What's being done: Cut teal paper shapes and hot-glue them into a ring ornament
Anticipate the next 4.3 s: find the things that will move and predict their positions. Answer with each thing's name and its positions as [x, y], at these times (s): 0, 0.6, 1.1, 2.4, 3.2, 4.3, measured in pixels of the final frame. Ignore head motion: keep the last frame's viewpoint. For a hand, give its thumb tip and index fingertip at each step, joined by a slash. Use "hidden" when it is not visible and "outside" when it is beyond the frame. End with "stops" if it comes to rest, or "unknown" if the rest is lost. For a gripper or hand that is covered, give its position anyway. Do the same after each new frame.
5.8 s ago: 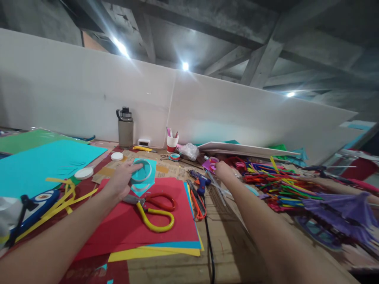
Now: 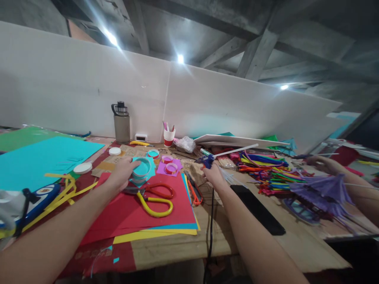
teal paper ring on square base: [143, 168] [151, 164] [146, 164] [156, 165] stops
blue hot glue gun: [208, 162] [202, 153] [170, 161] [172, 164] [173, 166] [172, 167]
left hand: [143, 162]/[141, 163] [151, 160]/[150, 157] [142, 158]/[145, 160] [149, 162]/[152, 160] stops
right hand: [202, 168]/[204, 165] [196, 159]/[193, 158] [166, 171]/[165, 163] [169, 173]/[168, 165] stops

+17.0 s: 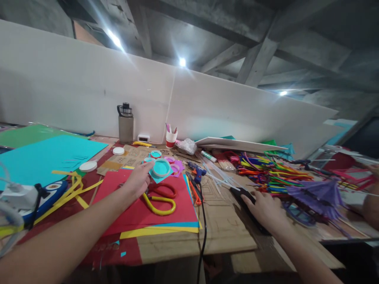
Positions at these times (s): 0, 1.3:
right hand: [243, 196]/[250, 196] [255, 204]/[255, 207]

